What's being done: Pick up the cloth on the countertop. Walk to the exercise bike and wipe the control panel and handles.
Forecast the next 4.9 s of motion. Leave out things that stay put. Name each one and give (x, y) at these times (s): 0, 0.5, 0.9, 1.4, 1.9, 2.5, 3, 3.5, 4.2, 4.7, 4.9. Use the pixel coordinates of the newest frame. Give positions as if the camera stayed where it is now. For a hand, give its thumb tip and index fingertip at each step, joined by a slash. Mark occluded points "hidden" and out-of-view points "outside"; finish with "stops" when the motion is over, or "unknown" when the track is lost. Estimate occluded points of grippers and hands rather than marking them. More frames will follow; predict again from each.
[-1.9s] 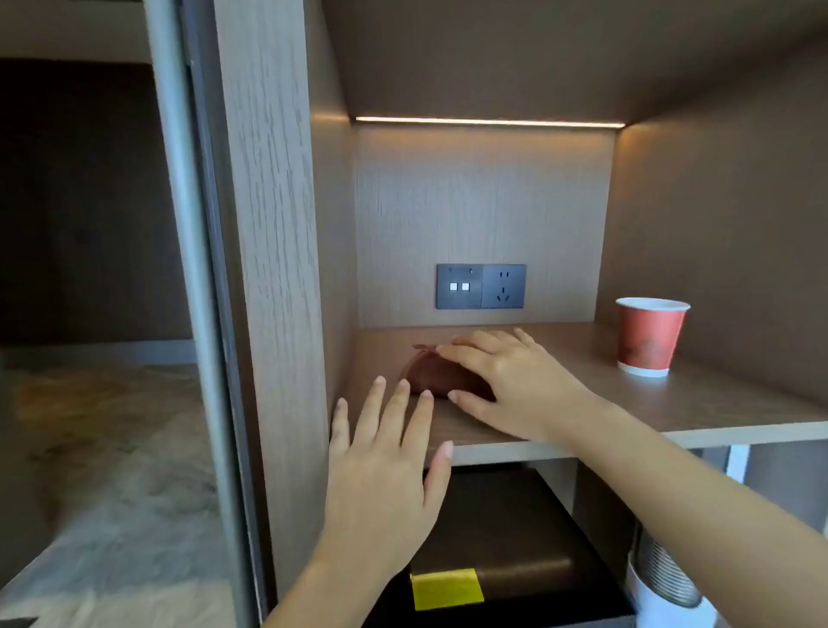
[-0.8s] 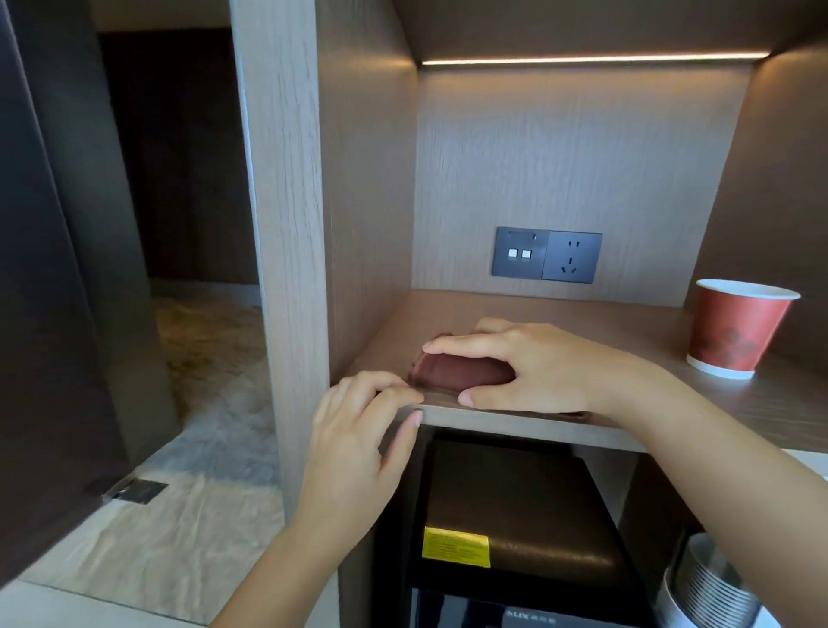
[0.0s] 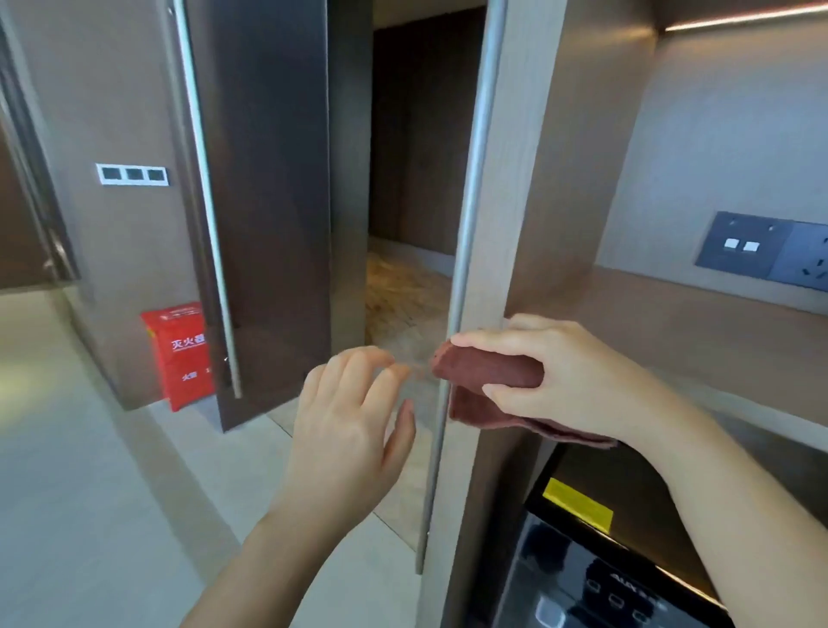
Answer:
folded reddish-brown cloth: (498, 385) outside hidden hidden hidden hidden hidden hidden hidden hidden hidden
left hand: (401, 397)/(397, 380) outside unknown
right hand: (466, 388)/(446, 335) outside unknown

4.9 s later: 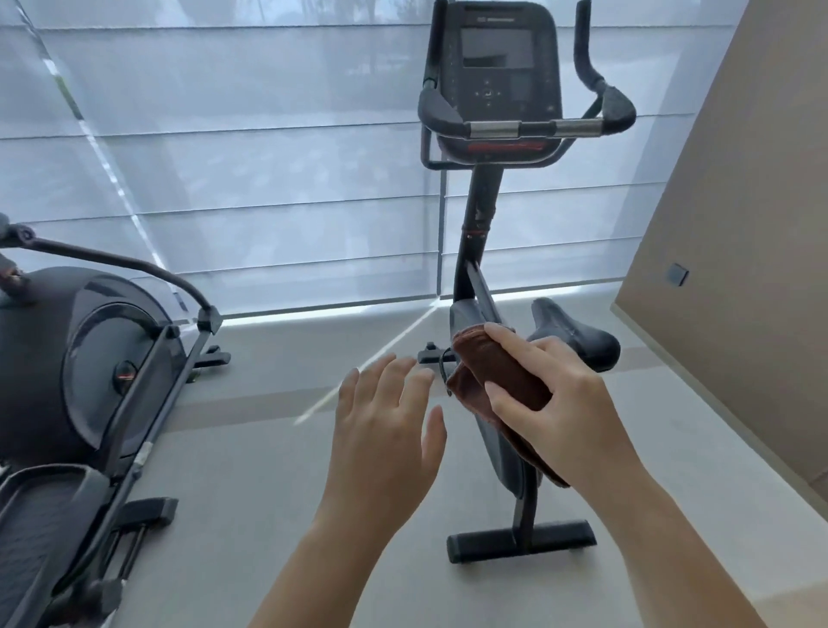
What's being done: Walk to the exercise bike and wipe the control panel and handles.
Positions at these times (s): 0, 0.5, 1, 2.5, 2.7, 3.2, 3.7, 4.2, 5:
folded reddish-brown cloth: (499, 382) (368, 209) (397, 140) (440, 33) (438, 33) (433, 41) (435, 22) (430, 18) (425, 33)
left hand: (432, 414)/(426, 381) (331, 225)/(332, 216) (360, 155)/(360, 147) (430, 54)/(432, 29) (430, 55)/(431, 29) (430, 55)/(430, 31) (431, 56)/(428, 34) (426, 62)/(433, 47) (441, 65)/(451, 58)
right hand: (486, 385)/(481, 319) (367, 215)/(355, 176) (395, 138)/(397, 112) (436, 30)/outside (433, 35)/(439, 1) (429, 44)/(431, 17) (432, 18)/outside (429, 21)/outside (426, 36)/(429, 18)

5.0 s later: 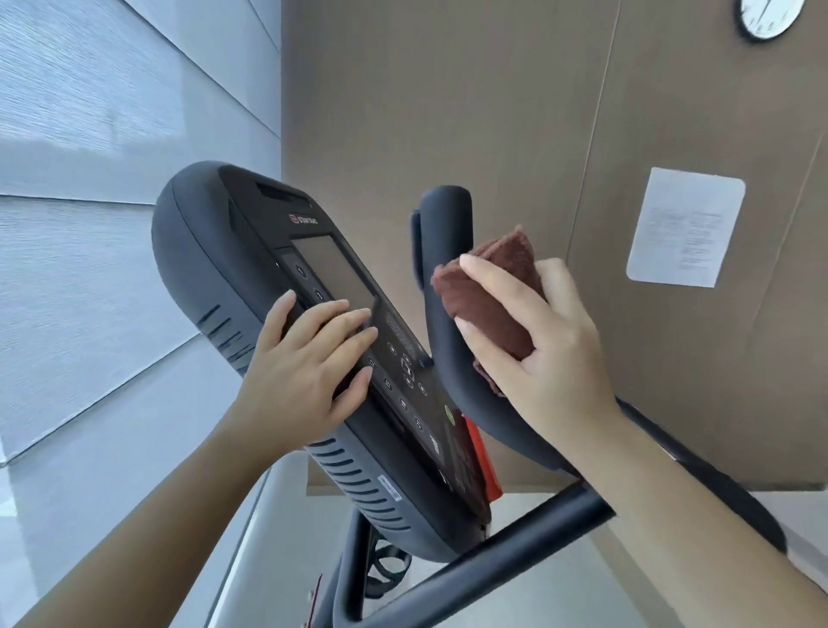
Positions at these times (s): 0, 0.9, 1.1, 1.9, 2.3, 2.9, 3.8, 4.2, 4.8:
folded reddish-brown cloth: (489, 303) (447, 363) (421, 234) (499, 442) (535, 423) (606, 417) (760, 475) (719, 468) (807, 513)
left hand: (365, 360)/(365, 332) (337, 340)/(318, 343) (337, 342)/(318, 345) (333, 343)/(326, 350) (399, 385)/(397, 332) (500, 424)/(475, 356) (594, 455)/(558, 415) (593, 457)/(557, 416) (641, 484)/(589, 446)
right hand: (462, 309)/(461, 250) (422, 385)/(421, 329) (400, 258)/(404, 203) (470, 449)/(477, 379) (510, 421)/(503, 358) (551, 408)/(529, 370) (702, 480)/(679, 444) (667, 476)/(636, 430) (757, 521)/(736, 478)

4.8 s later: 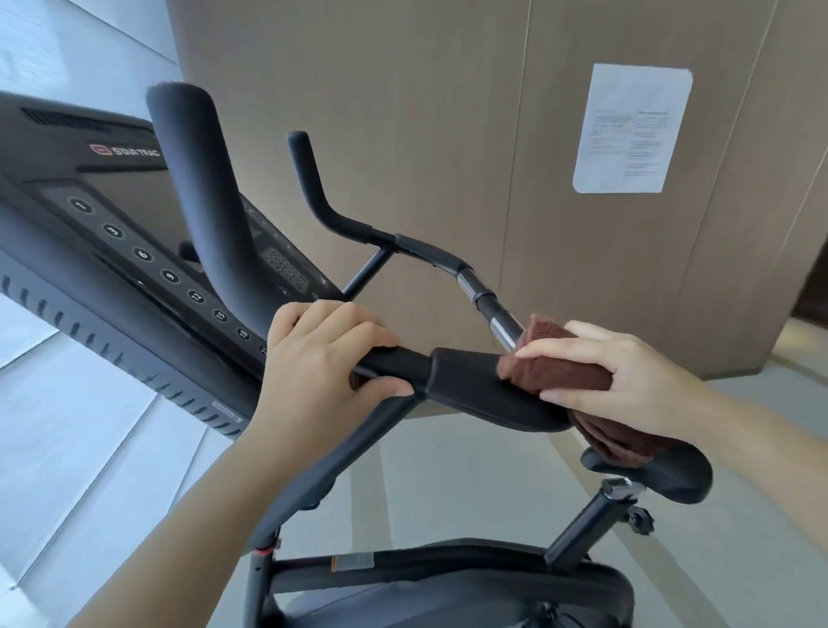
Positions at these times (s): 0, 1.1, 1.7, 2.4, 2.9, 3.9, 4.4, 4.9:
folded reddish-brown cloth: (565, 381) (479, 360) (482, 366) (472, 372) (514, 370) (527, 343) (523, 335) (564, 335)
left hand: (419, 374)/(390, 348) (427, 380)/(397, 344) (401, 377)/(392, 345) (398, 371)/(392, 345) (442, 387)/(393, 350) (484, 382)/(394, 351) (461, 390)/(391, 353) (527, 414)/(471, 351)
right hand: (535, 394)/(507, 358) (451, 358)/(455, 311) (457, 353)/(471, 316) (449, 357)/(454, 323) (481, 356)/(463, 328) (491, 352)/(473, 339) (491, 348)/(473, 334) (546, 352)/(535, 344)

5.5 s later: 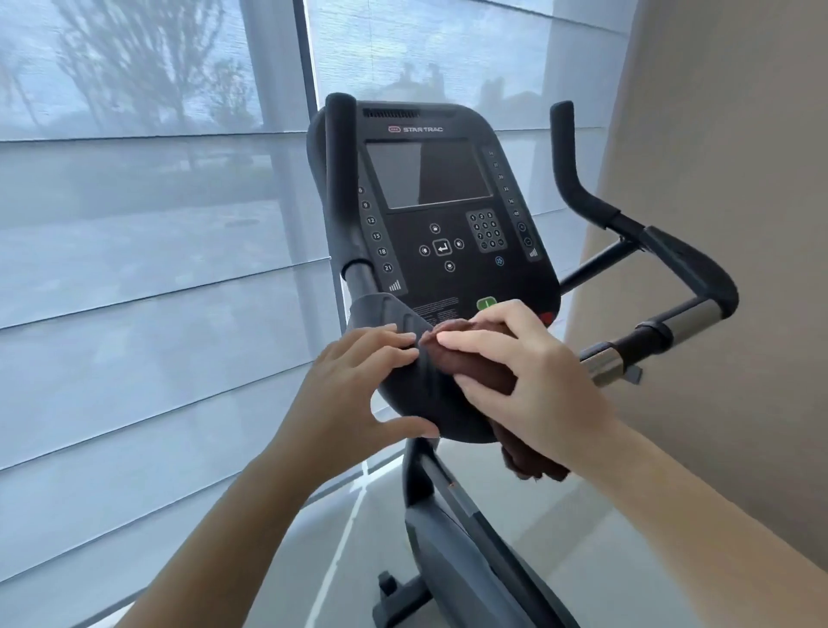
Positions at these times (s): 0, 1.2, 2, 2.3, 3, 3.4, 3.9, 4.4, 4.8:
folded reddish-brown cloth: (485, 375) (610, 350) (593, 353) (563, 372) (584, 380) (643, 339) (621, 346) (647, 336) (699, 312)
left hand: (441, 426)/(417, 360) (505, 421)/(467, 383) (508, 414)/(464, 381) (511, 416)/(465, 379) (508, 417)/(469, 382) (586, 418)/(579, 387) (595, 387)/(594, 373) (584, 383)/(582, 378) (620, 383)/(625, 361)
right hand: (465, 373)/(447, 336) (587, 337)/(586, 320) (554, 340)/(537, 330) (534, 358)/(516, 342) (561, 365)/(567, 346) (629, 323)/(625, 310) (608, 334)/(600, 319) (632, 319)/(627, 304) (681, 298)/(678, 283)

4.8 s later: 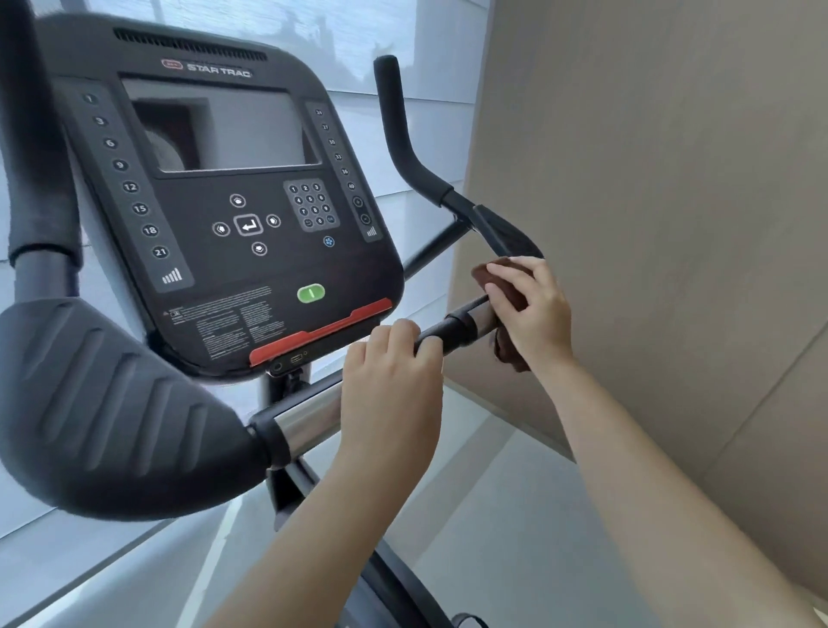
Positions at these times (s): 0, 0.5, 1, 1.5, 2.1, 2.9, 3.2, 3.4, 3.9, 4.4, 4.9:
folded reddish-brown cloth: (506, 298) (504, 291) (501, 302) (493, 301) (501, 305) (489, 318) (522, 294) (475, 321) (443, 345) (500, 541) outside
left hand: (416, 387)/(420, 362) (438, 345)/(437, 332) (434, 363)/(436, 345) (437, 359)/(436, 336) (438, 348)/(443, 327) (437, 349)/(441, 327) (437, 349)/(440, 326) (439, 349)/(448, 328) (394, 380)/(397, 363) (394, 537)/(406, 501) outside
right hand: (489, 284)/(488, 267) (482, 277)/(473, 265) (455, 298)/(434, 302) (437, 309)/(418, 327) (497, 303)/(495, 286) (467, 324)/(473, 300) (510, 292)/(516, 273) (454, 325)/(457, 301) (429, 336)/(429, 308) (475, 509)/(473, 452) outside

